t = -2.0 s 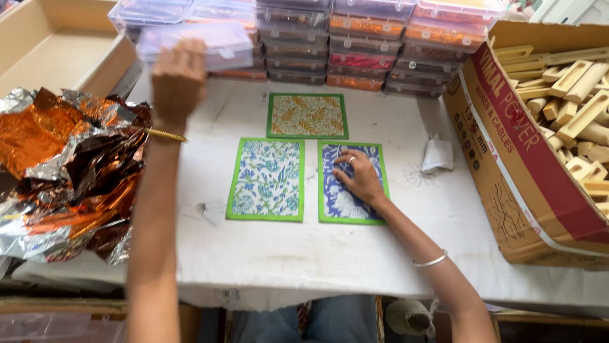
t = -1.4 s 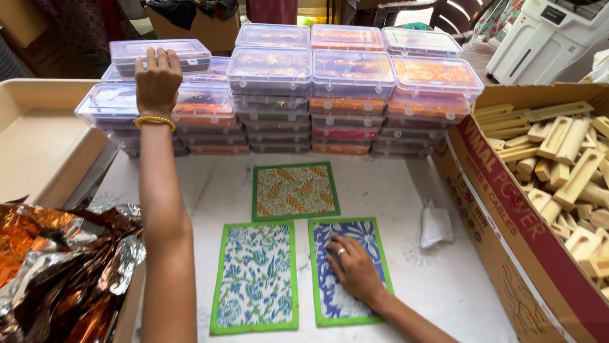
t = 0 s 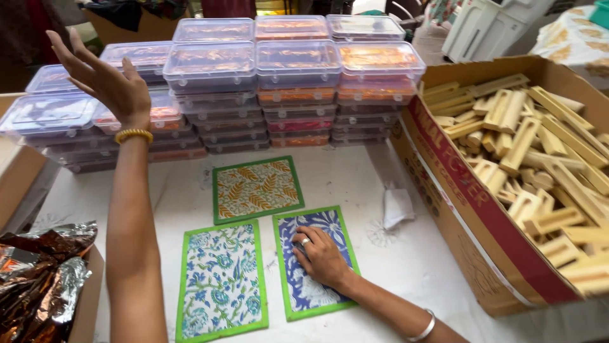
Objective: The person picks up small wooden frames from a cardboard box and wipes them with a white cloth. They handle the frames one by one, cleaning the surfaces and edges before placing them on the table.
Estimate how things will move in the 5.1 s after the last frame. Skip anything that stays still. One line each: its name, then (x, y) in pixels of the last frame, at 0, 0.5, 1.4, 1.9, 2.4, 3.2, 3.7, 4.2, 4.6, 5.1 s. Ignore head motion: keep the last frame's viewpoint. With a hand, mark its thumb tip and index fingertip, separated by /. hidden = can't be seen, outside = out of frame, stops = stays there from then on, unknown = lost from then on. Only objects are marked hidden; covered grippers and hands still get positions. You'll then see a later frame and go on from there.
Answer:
slotted wooden frame: hidden hidden hidden (518, 187) (518, 187) (525, 187) (520, 120) (280, 228) (250, 218) (278, 230)
slotted wooden frame: hidden hidden hidden hidden (532, 123) outside outside (344, 224) (330, 233) (342, 237)
left hand: (123, 64)/(74, 35) (335, 246)/(327, 216) (336, 255)/(332, 234) (338, 256)/(333, 236) (337, 255)/(334, 236) (335, 254)/(332, 236) (331, 255)/(327, 236) (266, 244)/(283, 242) (255, 239)/(261, 229) (274, 248)/(274, 233)
right hand: (295, 251)/(297, 240) (386, 152)/(386, 150) (552, 176)/(570, 171) (515, 147)/(538, 138) (528, 146)/(539, 140) (525, 168)/(540, 165) (524, 138)/(538, 122) (279, 224)/(282, 218) (286, 233)/(291, 228) (387, 208)/(403, 197)

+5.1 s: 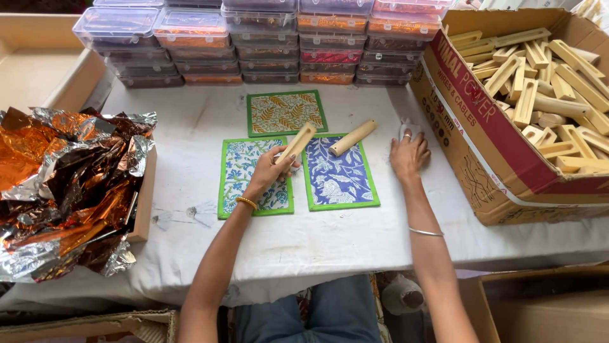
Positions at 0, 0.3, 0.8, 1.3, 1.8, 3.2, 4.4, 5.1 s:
white cloth: (409, 133) (387, 111) (283, 142) (317, 134) (293, 156) (314, 152) (303, 156) (306, 153)
left hand: (292, 156)/(291, 147) (295, 161)/(286, 139) (292, 164)/(282, 149) (291, 165)/(286, 147) stops
right hand: (395, 141)/(410, 131) (401, 127)/(397, 114) (291, 165)/(288, 149) (331, 151)/(324, 140) (306, 163)/(297, 158) (319, 158)/(313, 152) (313, 159)/(300, 155) (313, 156)/(304, 153)

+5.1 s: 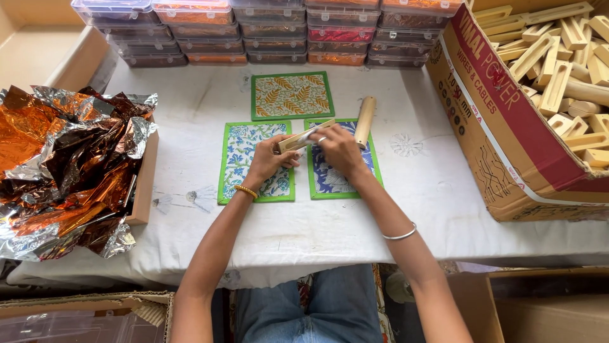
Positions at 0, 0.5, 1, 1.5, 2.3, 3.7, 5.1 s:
slotted wooden frame: (306, 136) (307, 136) (305, 140) (302, 138) (298, 139) (294, 125) (296, 128)
white cloth: (310, 137) (301, 143) (319, 121) (310, 124) (304, 125) (281, 122) (272, 128)
left hand: (297, 154)/(298, 138) (295, 151)/(297, 140) (282, 134)/(296, 145) (287, 140)/(296, 138) (277, 134)/(292, 137) (263, 118)/(278, 121) (269, 142)/(270, 114)
right hand: (319, 141)/(309, 137) (312, 148)/(302, 142) (335, 133)/(324, 118) (323, 136)/(308, 119) (327, 143)/(314, 120) (303, 137)/(284, 115) (293, 148)/(271, 128)

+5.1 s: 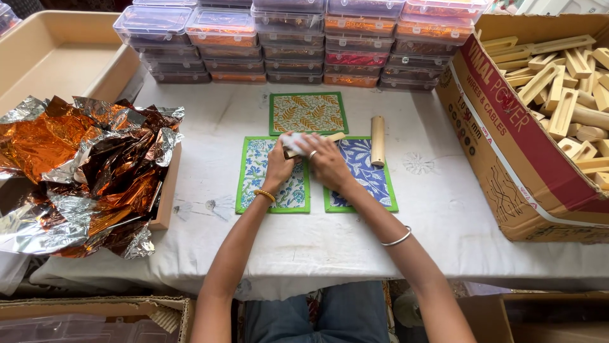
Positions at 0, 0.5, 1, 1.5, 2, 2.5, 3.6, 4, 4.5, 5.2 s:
white cloth: (294, 143) (326, 132) (312, 137) (296, 146) (319, 136) (333, 131) (306, 147) (299, 152) (303, 148) (306, 149)
left hand: (288, 157)/(291, 131) (285, 138)/(293, 131) (308, 158)/(309, 144) (302, 152)/(304, 147) (304, 159)/(305, 142) (305, 162)/(307, 144) (306, 163)/(295, 130) (302, 165)/(299, 136) (295, 150)/(298, 141) (296, 151)/(301, 138)
right hand: (312, 162)/(293, 144) (339, 143)/(331, 127) (318, 148)/(309, 135) (307, 159)/(298, 142) (327, 145)/(323, 130) (331, 141)/(325, 125) (318, 156)/(302, 141) (313, 162)/(295, 145) (323, 157)/(307, 138) (301, 165)/(307, 138)

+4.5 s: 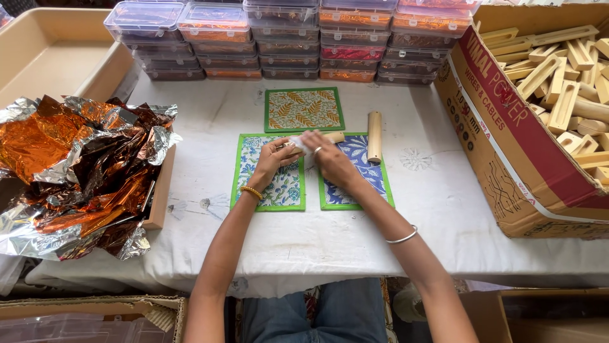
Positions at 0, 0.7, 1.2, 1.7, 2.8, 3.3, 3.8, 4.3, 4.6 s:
slotted wooden frame: (315, 142) (322, 147) (314, 148) (318, 140) (285, 131) (285, 131) (283, 134) (286, 132) (268, 123)
white cloth: (301, 144) (304, 144) (334, 142) (347, 127) (324, 144) (316, 145) (314, 147) (314, 158) (322, 137)
left hand: (294, 146)/(297, 137) (294, 147)/(299, 134) (296, 148)/(299, 135) (294, 148)/(294, 143) (297, 140)/(307, 142) (301, 148)/(309, 147) (298, 148)/(307, 148) (299, 148)/(308, 150) (280, 132)/(291, 134)
right hand: (321, 153)/(305, 133) (299, 161)/(305, 134) (338, 146)/(339, 137) (334, 151)/(343, 125) (341, 121)/(339, 126) (335, 125)/(329, 122) (306, 164)/(315, 124) (317, 147)/(317, 142) (356, 117)/(352, 119)

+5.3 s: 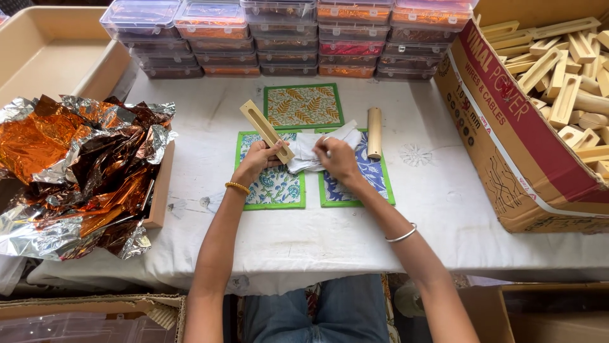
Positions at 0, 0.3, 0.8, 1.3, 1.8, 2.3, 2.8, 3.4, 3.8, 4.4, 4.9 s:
slotted wooden frame: (266, 131) (268, 131) (265, 131) (261, 123) (259, 124) (269, 128) (294, 132) (320, 128) (332, 145) (328, 147) (335, 148)
white cloth: (319, 150) (321, 149) (320, 150) (321, 143) (333, 137) (331, 143) (334, 131) (327, 134) (354, 126) (349, 129) (365, 124)
left hand: (281, 142)/(288, 144) (282, 142)/(288, 145) (279, 141)/(285, 146) (269, 128)/(281, 135) (266, 128)/(280, 133) (279, 134)/(288, 141) (296, 145)/(305, 158) (312, 150)/(310, 166) (328, 164)/(315, 170) (318, 152)/(314, 177) (328, 158)/(321, 180)
right hand: (314, 152)/(316, 151) (309, 165)/(313, 156) (357, 136)/(362, 131) (306, 158)/(314, 148) (347, 140)/(355, 137) (326, 150)/(356, 131) (335, 131)/(339, 123) (332, 127)/(314, 128) (354, 118)/(343, 114) (355, 117)/(337, 115) (364, 113)/(350, 112)

